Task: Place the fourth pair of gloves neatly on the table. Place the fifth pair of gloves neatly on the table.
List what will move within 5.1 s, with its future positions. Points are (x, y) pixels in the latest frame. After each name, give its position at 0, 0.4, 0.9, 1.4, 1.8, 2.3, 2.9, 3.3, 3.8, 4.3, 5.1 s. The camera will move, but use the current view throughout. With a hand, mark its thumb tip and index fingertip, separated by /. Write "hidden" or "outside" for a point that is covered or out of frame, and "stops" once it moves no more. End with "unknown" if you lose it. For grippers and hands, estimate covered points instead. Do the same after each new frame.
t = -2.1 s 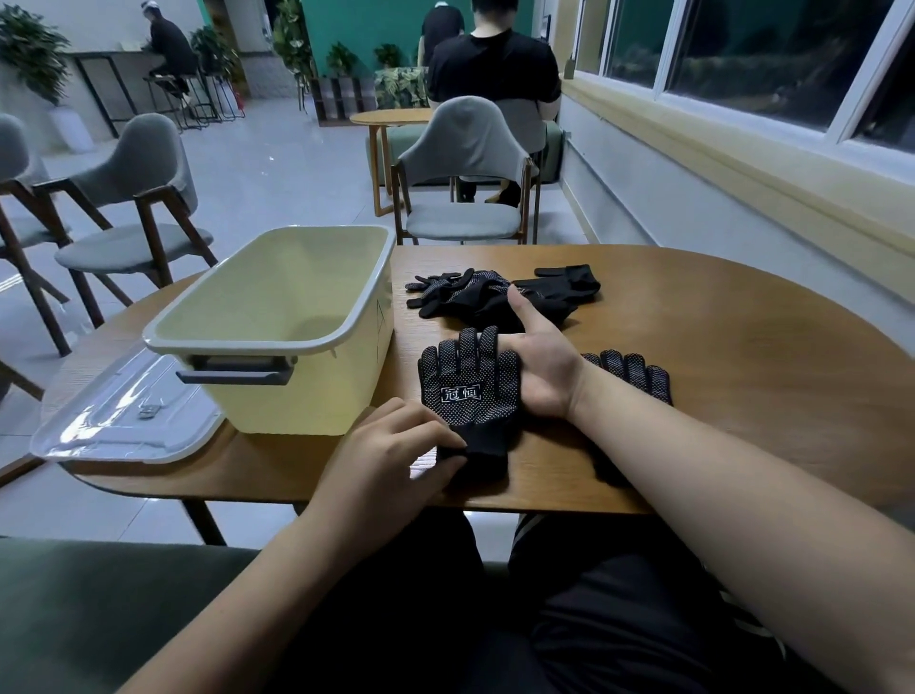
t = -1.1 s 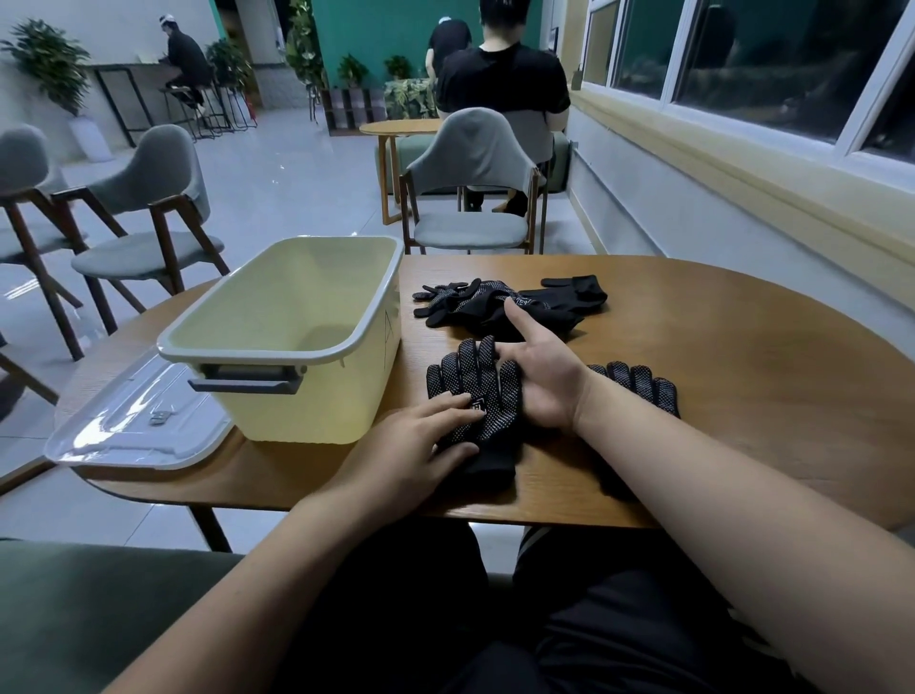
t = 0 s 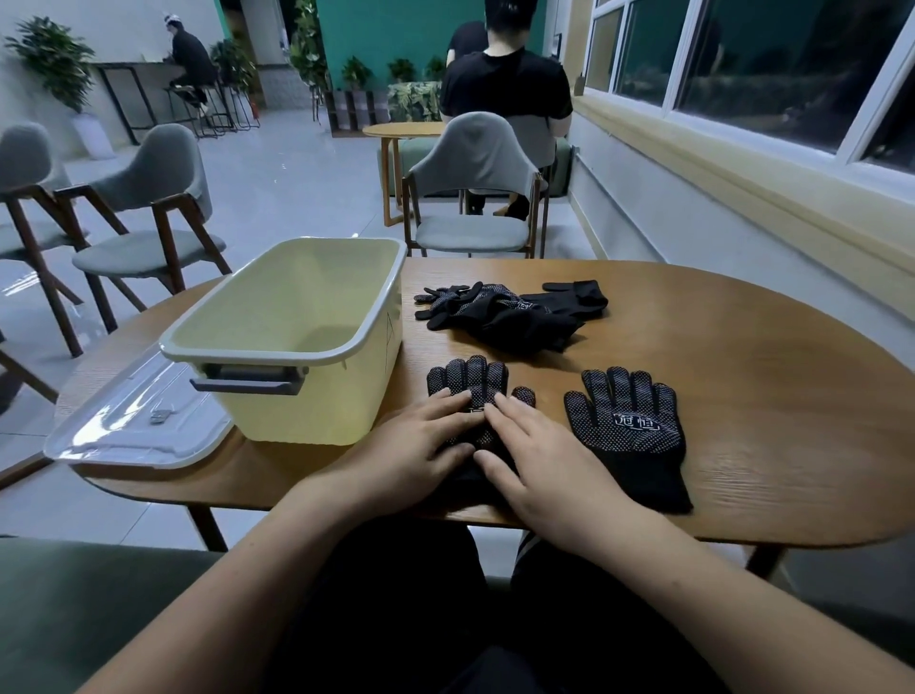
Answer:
black dotted work glove: (518, 322) (518, 322) (518, 322) (518, 322) (518, 318) (521, 312) (525, 282) (571, 268) (591, 275) (567, 252) (554, 298)
left hand: (472, 445)/(487, 408) (459, 437)/(481, 393) (462, 422)/(470, 398) (464, 423)/(467, 401) (465, 422)/(465, 401) (467, 422)/(465, 399) (468, 422)/(464, 398) (468, 422)/(463, 398) (469, 423)/(464, 399) (462, 408)/(459, 369) (498, 282)/(505, 260)
right hand: (482, 453)/(487, 400) (480, 445)/(487, 393) (520, 371)/(517, 345) (572, 338)/(577, 316) (548, 323)/(550, 316) (558, 304)/(550, 288) (552, 221)/(556, 214) (574, 191)/(573, 182) (600, 194)/(595, 193) (585, 190)/(593, 182) (526, 254)/(532, 240)

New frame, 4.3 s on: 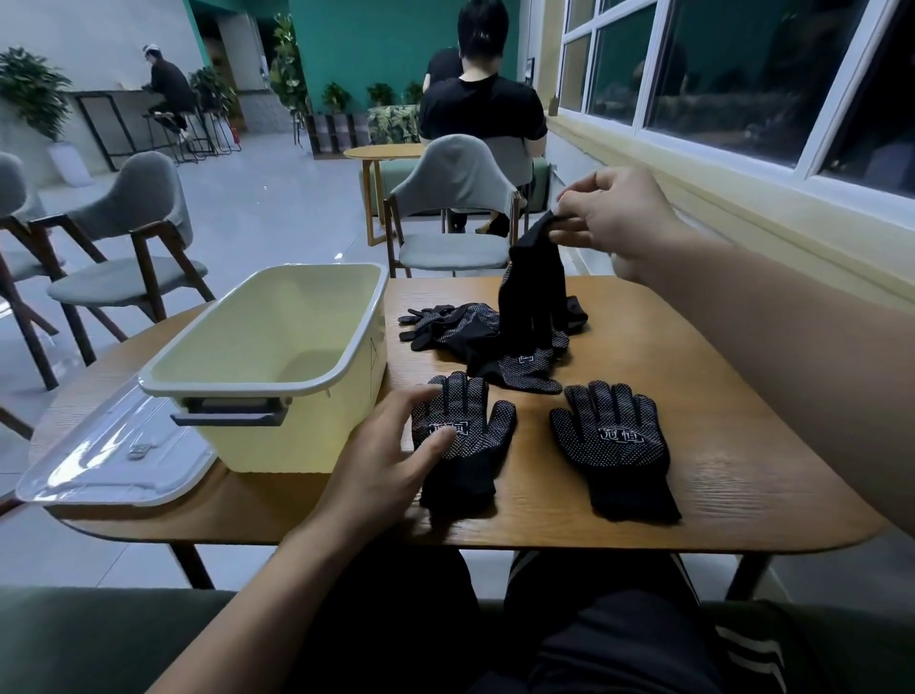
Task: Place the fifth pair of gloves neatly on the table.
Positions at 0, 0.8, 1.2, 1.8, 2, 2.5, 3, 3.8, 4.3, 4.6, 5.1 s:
black dotted work glove: (532, 289) (482, 352) (463, 337) (568, 331) (603, 349) (621, 386) (626, 412) (626, 433) (618, 429) stops
left hand: (447, 431)/(442, 392) (477, 306)/(483, 285) (460, 271)/(463, 288) (564, 329)/(565, 317) (600, 366)/(597, 352) (624, 434)/(620, 427) (637, 465)/(636, 453) (640, 506)/(644, 493) (628, 496)/(632, 473) (631, 493)/(631, 443) (632, 494)/(617, 439)
right hand: (558, 214)/(565, 206) (503, 278)/(508, 265) (515, 280)/(501, 341) (598, 280)/(500, 330) (626, 280)/(526, 326) (653, 296)/(560, 343) (646, 314)/(573, 362) (635, 323)/(578, 367) (606, 316)/(567, 357) (612, 316)/(572, 360) (622, 311)/(578, 351)

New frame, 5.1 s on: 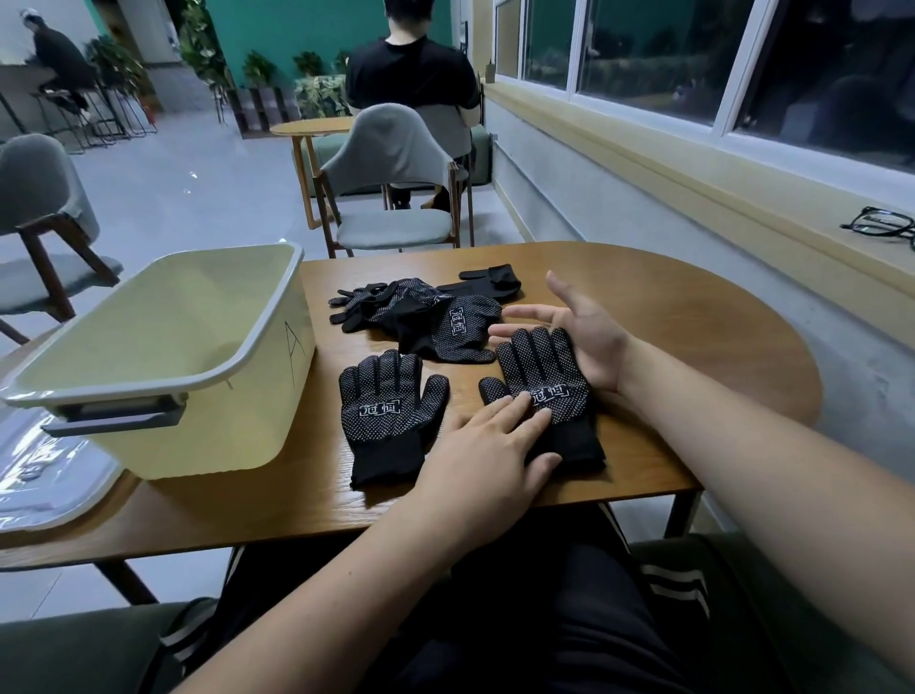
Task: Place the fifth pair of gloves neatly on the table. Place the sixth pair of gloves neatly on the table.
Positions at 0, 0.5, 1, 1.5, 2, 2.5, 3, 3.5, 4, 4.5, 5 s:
black dotted work glove: (549, 395) (550, 399) (549, 402) (533, 410) stops
black dotted work glove: (450, 328) (450, 328) (450, 328) (450, 328) (459, 330) (457, 324) (454, 297) (480, 290) (437, 302) (417, 293) (389, 314)
left hand: (558, 452)/(547, 401) (555, 452)/(559, 397) (561, 454)/(556, 407) (479, 368)/(476, 336) (431, 364)/(430, 345) (424, 316)/(433, 299) (445, 247)/(440, 218) (482, 236)/(462, 217) (472, 235)/(458, 231) (425, 293)/(439, 287) (404, 361)/(412, 346)
right hand: (544, 274)/(508, 318) (536, 321)/(525, 319) (548, 344)/(556, 324) (572, 328)/(569, 332) (578, 324)/(574, 330) (578, 322)/(572, 334) (578, 318)/(571, 338) (600, 297)/(585, 307) (488, 246)/(447, 310) (437, 230)/(363, 302) (399, 245)/(338, 317)

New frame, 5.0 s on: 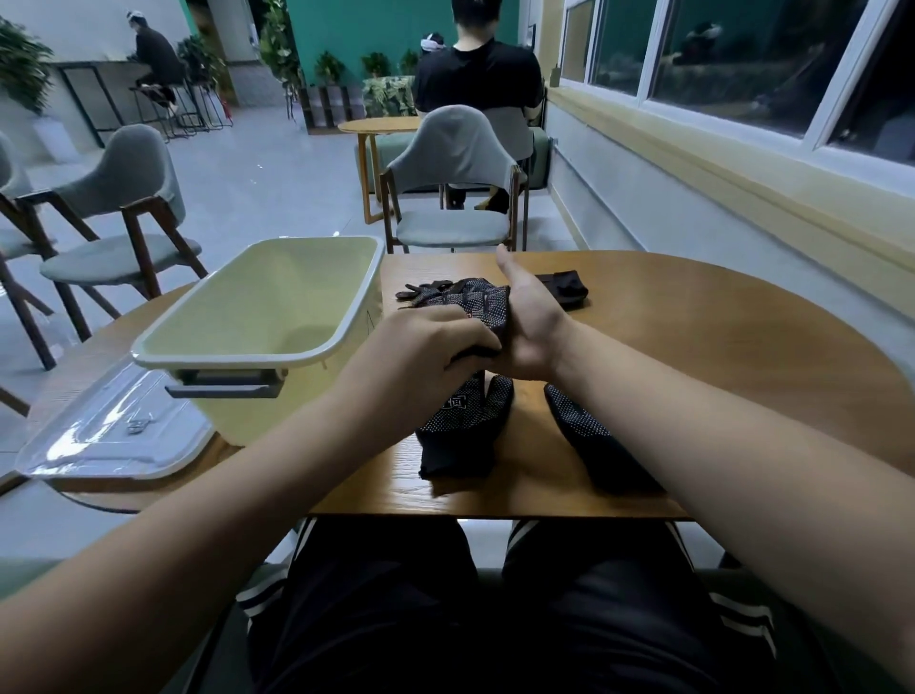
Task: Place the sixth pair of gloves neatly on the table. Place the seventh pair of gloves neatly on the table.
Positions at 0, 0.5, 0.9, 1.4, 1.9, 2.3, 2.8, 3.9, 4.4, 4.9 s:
black dotted work glove: (475, 310) (453, 336) (452, 378) (453, 394) (456, 398) (462, 404) (474, 401) (514, 418) stops
black dotted work glove: hidden hidden (540, 313) (540, 313) (540, 313) (540, 313) (540, 313) (540, 313) (547, 327) (524, 291)
left hand: (486, 358)/(495, 344) (449, 391)/(449, 382) (464, 436)/(473, 419) (474, 459)/(484, 442) (475, 444)/(477, 437) (471, 442)/(480, 418) (488, 433)/(487, 421) (544, 348)/(543, 329) (530, 343)/(538, 325) (522, 268)/(525, 271)
right hand: (484, 244)/(416, 310) (486, 249)/(417, 301) (484, 270)/(423, 331) (491, 281)/(446, 331) (487, 271)/(457, 312) (504, 254)/(478, 290) (603, 259)/(573, 293) (639, 301)/(617, 335) stops

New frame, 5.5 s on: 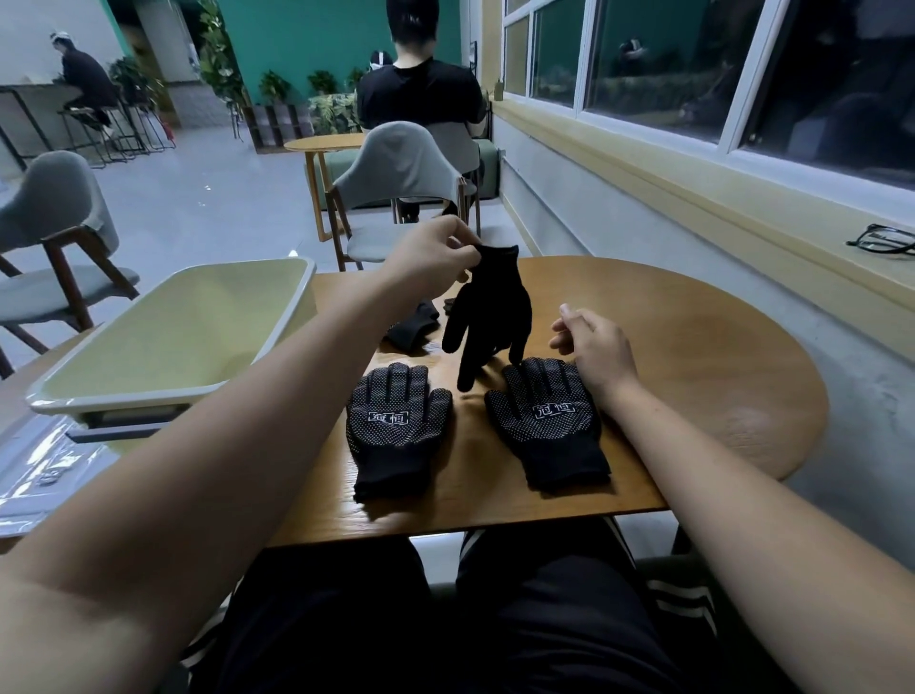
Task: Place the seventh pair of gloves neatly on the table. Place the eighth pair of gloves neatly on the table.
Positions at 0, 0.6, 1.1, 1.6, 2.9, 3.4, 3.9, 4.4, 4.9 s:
black dotted work glove: (492, 310) (514, 294) (541, 299) (577, 325) (550, 399) (553, 406) (552, 416) stops
left hand: (467, 257)/(473, 252) (497, 240)/(501, 236) (525, 252)/(526, 244) (549, 317)/(553, 310) (554, 462)/(548, 456) (553, 476)/(550, 467) (548, 479)/(540, 468) (542, 402)/(531, 393) (491, 356)/(488, 336)
right hand: (567, 305)/(554, 335) (591, 298)/(575, 322) (611, 273)/(522, 332) (595, 282)/(512, 332) (579, 297)/(517, 341) (600, 289)/(544, 318) (594, 297)/(570, 312) (582, 299)/(560, 318) (575, 304)/(556, 322)

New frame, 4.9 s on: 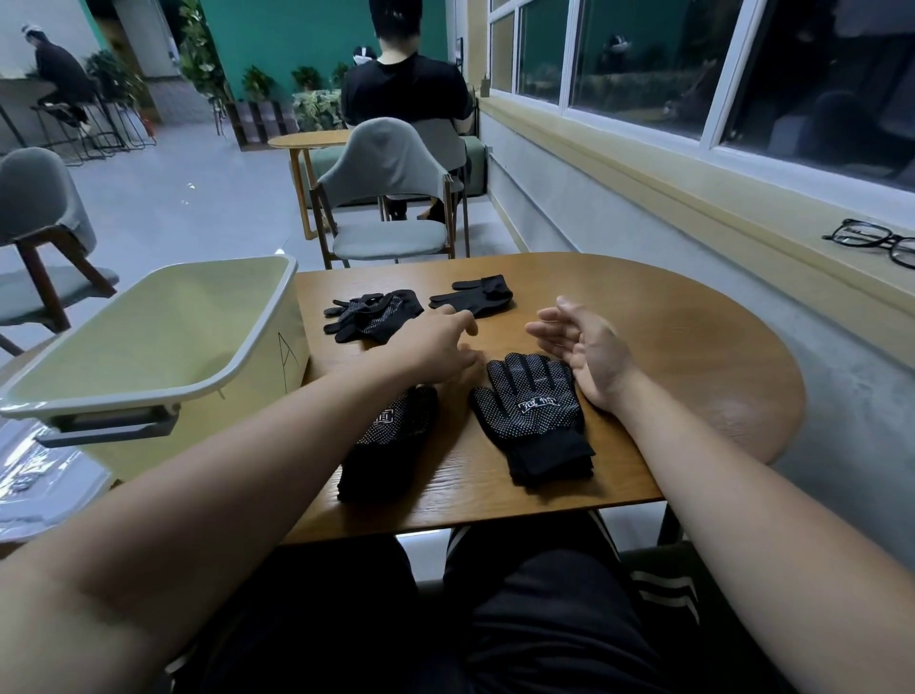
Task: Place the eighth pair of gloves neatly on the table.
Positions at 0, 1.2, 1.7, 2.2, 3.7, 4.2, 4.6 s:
black dotted work glove: (473, 296) (473, 296) (475, 303) (475, 335) (476, 339) (465, 303) (451, 291)
left hand: (476, 352)/(474, 332) (483, 340)/(465, 314) (472, 332)/(464, 324) (453, 354)/(454, 357) (474, 318)/(477, 316) (460, 253)/(454, 245) (435, 220)/(431, 213)
right hand: (558, 299)/(540, 317) (556, 302)/(540, 318) (556, 300)/(540, 320) (556, 300)/(539, 321) (554, 300)/(537, 320) (557, 297)/(536, 320) (574, 285)/(543, 308)

